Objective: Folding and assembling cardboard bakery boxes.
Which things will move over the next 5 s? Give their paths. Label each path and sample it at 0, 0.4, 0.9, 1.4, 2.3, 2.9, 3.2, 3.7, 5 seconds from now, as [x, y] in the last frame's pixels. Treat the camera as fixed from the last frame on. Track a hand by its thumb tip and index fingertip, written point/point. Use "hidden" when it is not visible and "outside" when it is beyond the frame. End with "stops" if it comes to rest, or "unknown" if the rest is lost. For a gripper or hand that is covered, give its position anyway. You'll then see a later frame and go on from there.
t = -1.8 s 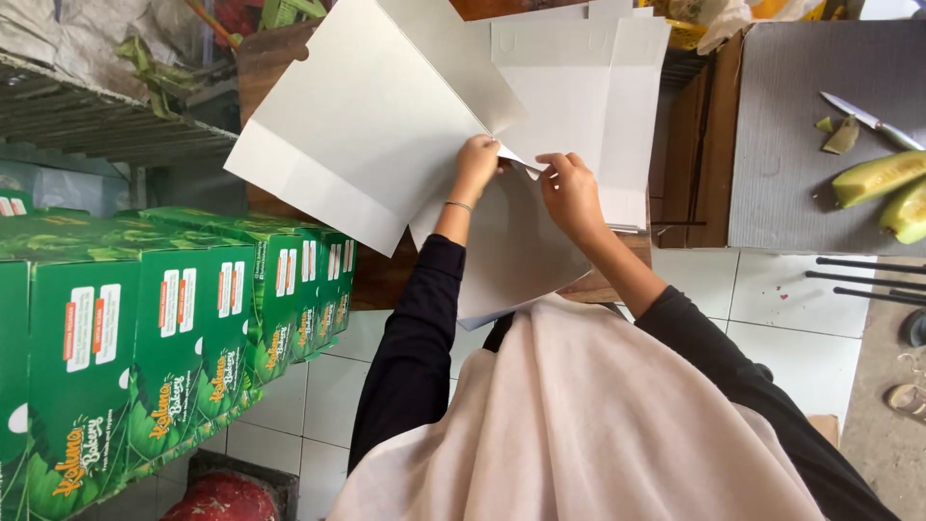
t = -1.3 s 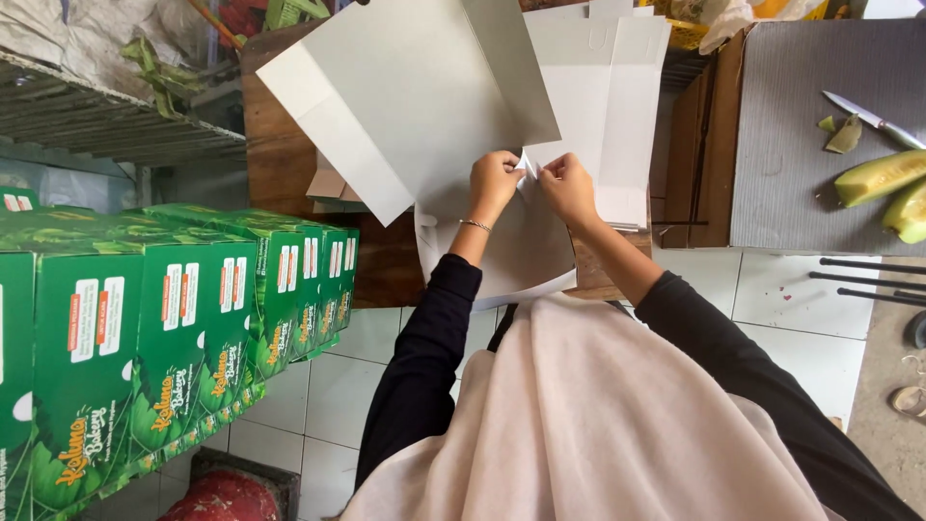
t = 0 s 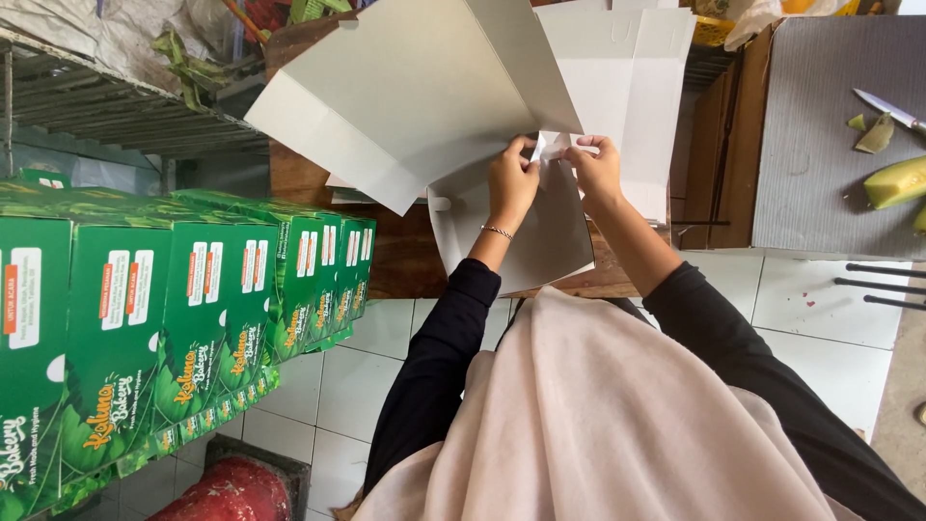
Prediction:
green Kaluna Bakery box: [463, 152] [461, 151] [461, 161] [465, 179] [456, 163] [467, 147] [472, 146] [483, 147] [531, 154]
left hand: [537, 160]/[533, 147] [536, 164]/[534, 148] [538, 167]/[531, 153] [536, 166]/[533, 147] [534, 157]/[529, 140] [526, 158]/[531, 141] [533, 165]/[542, 147] [536, 169]/[546, 152] [442, 89]/[444, 76]
right hand: [565, 153]/[580, 141] [560, 155]/[576, 144] [562, 148]/[579, 137] [559, 143]/[576, 132] [543, 146]/[561, 128] [531, 159]/[560, 134] [547, 161]/[575, 130] [547, 170]/[584, 130] [503, 12]/[503, 73]

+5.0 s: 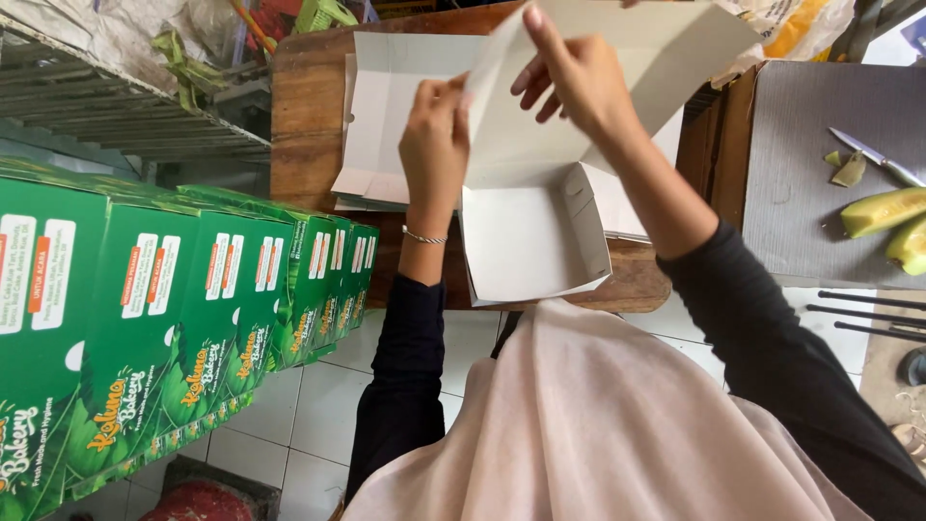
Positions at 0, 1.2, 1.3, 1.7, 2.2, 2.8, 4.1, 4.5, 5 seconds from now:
green Kaluna Bakery box: [550, 166] [575, 178] [575, 177] [580, 180] [593, 173] [556, 166] [520, 162] stops
left hand: [464, 99]/[467, 87] [518, 128]/[509, 119] [521, 128]/[513, 120] [553, 146]/[526, 102] [521, 136]/[524, 103] [447, 119]/[432, 118] [548, 161]/[545, 155] [545, 159]/[546, 139] [557, 154]/[562, 133]
right hand: [537, 27]/[528, 87] [538, 134]/[549, 130] [539, 136]/[548, 130] [554, 124]/[555, 106] [549, 124]/[541, 112] [648, 150]/[676, 106] [582, 149]/[577, 135] [586, 156]/[576, 135] [576, 160]/[599, 138]

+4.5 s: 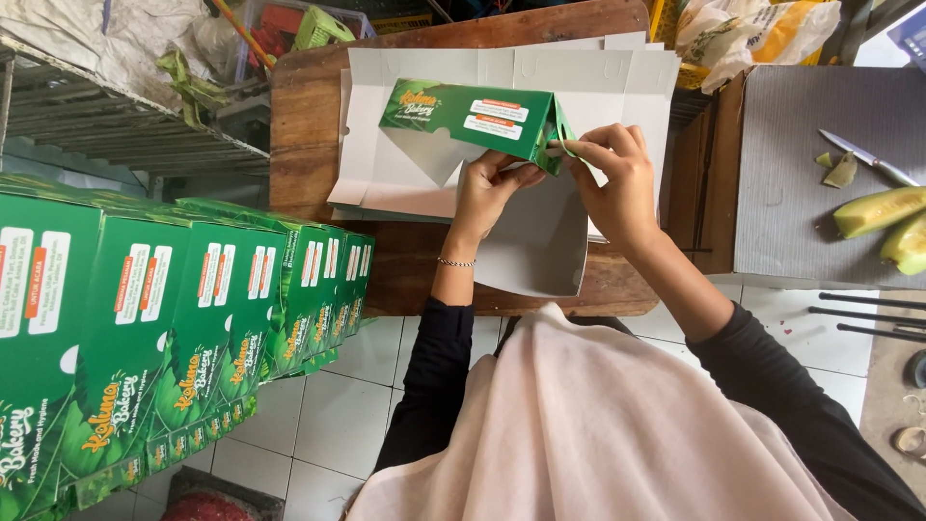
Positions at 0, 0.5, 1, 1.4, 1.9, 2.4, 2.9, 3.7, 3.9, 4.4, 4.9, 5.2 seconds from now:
green Kaluna Bakery box: [506, 166] [511, 166] [517, 163] [535, 164] [552, 159] [558, 180] [547, 202] [533, 184] [533, 181] [533, 189] [533, 198] [535, 198]
left hand: [533, 168]/[534, 149] [546, 162]/[550, 142] [555, 142]/[562, 122] [484, 232]/[459, 224] [474, 174]/[469, 153] [475, 180]/[471, 161] [439, 201]/[466, 162] [461, 203]/[458, 209] [454, 186]/[466, 193] [457, 207]/[453, 211] [464, 237]/[460, 227] [470, 240]/[467, 234]
right hand: [573, 165]/[562, 144] [563, 168]/[584, 147] [587, 132]/[603, 130] [620, 96]/[638, 89] [610, 137]/[620, 120] [623, 150]/[614, 143] [607, 180]/[591, 145] [591, 196]/[606, 191] [585, 195]/[609, 181] [581, 214]/[617, 190] [580, 238]/[613, 206] [582, 240]/[613, 212]

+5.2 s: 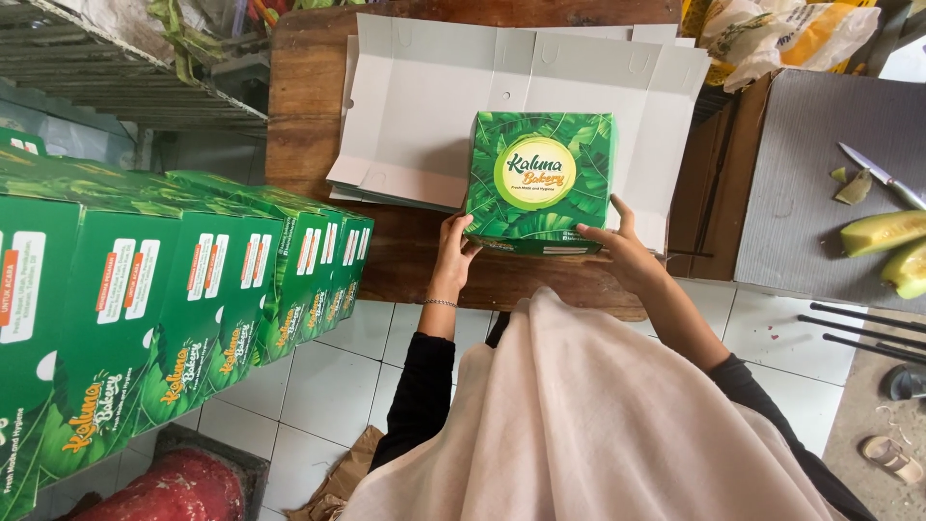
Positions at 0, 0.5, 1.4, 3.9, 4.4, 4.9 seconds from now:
green Kaluna Bakery box: [538, 179] [543, 183] [548, 158] hidden outside hidden
right hand: [583, 227]/[616, 201] [584, 227]/[609, 201] [606, 184]/[629, 165] unknown

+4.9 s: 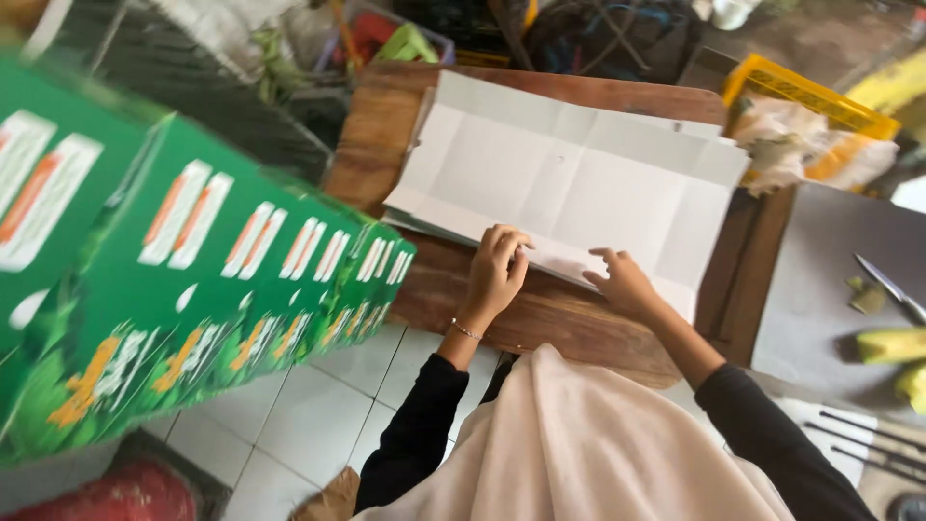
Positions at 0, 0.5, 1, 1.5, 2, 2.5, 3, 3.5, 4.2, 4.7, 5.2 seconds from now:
white and green cardboard box blank: [564, 181] [564, 181] [545, 188] stops
left hand: [521, 247]/[526, 243] [573, 281]/[578, 267] [564, 276]/[567, 269] [564, 276]/[565, 264] [565, 269]/[565, 265] [563, 274]/[562, 267] [563, 273]/[562, 271] [564, 269]/[563, 267] [565, 268]/[561, 266] [557, 259]/[554, 257] [567, 272]/[564, 267]
right hand: [581, 268]/[591, 250] [605, 296]/[611, 266] [615, 292]/[614, 274] [620, 291]/[623, 274] [615, 294]/[620, 277] [617, 292]/[617, 281] [611, 290]/[613, 282] [602, 286]/[607, 275] [601, 278]/[605, 274] [612, 286]/[611, 273] [624, 289]/[616, 276]

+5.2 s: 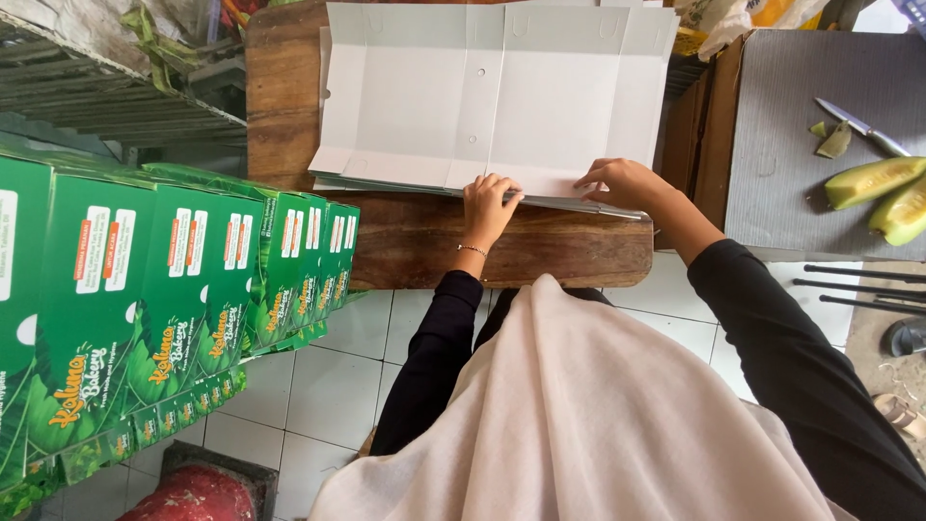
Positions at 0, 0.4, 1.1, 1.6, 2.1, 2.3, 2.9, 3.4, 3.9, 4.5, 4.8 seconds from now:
white and green cardboard box blank: [493, 101] [496, 101] [493, 104] [494, 86] [501, 93] [490, 100] [563, 109] [571, 145] [579, 155] [572, 152] [558, 142]
left hand: [523, 196]/[519, 191] [521, 195]/[519, 192] [525, 196]/[521, 194] [555, 208]/[552, 201] [538, 156]/[509, 114] [528, 179]/[511, 162] [506, 181]/[500, 201] [517, 241]/[508, 248] [522, 227]/[510, 232] [533, 226]/[518, 228] [529, 227]/[509, 216]
right hand: [583, 202]/[575, 190] [604, 211]/[594, 190] [610, 169]/[616, 166] [632, 88]/[644, 96] [606, 162]/[619, 168] [559, 235]/[560, 211] [583, 251]/[577, 241] [557, 248]/[563, 251] [548, 248]/[549, 247] [549, 240]/[552, 234] [540, 220]/[539, 211]

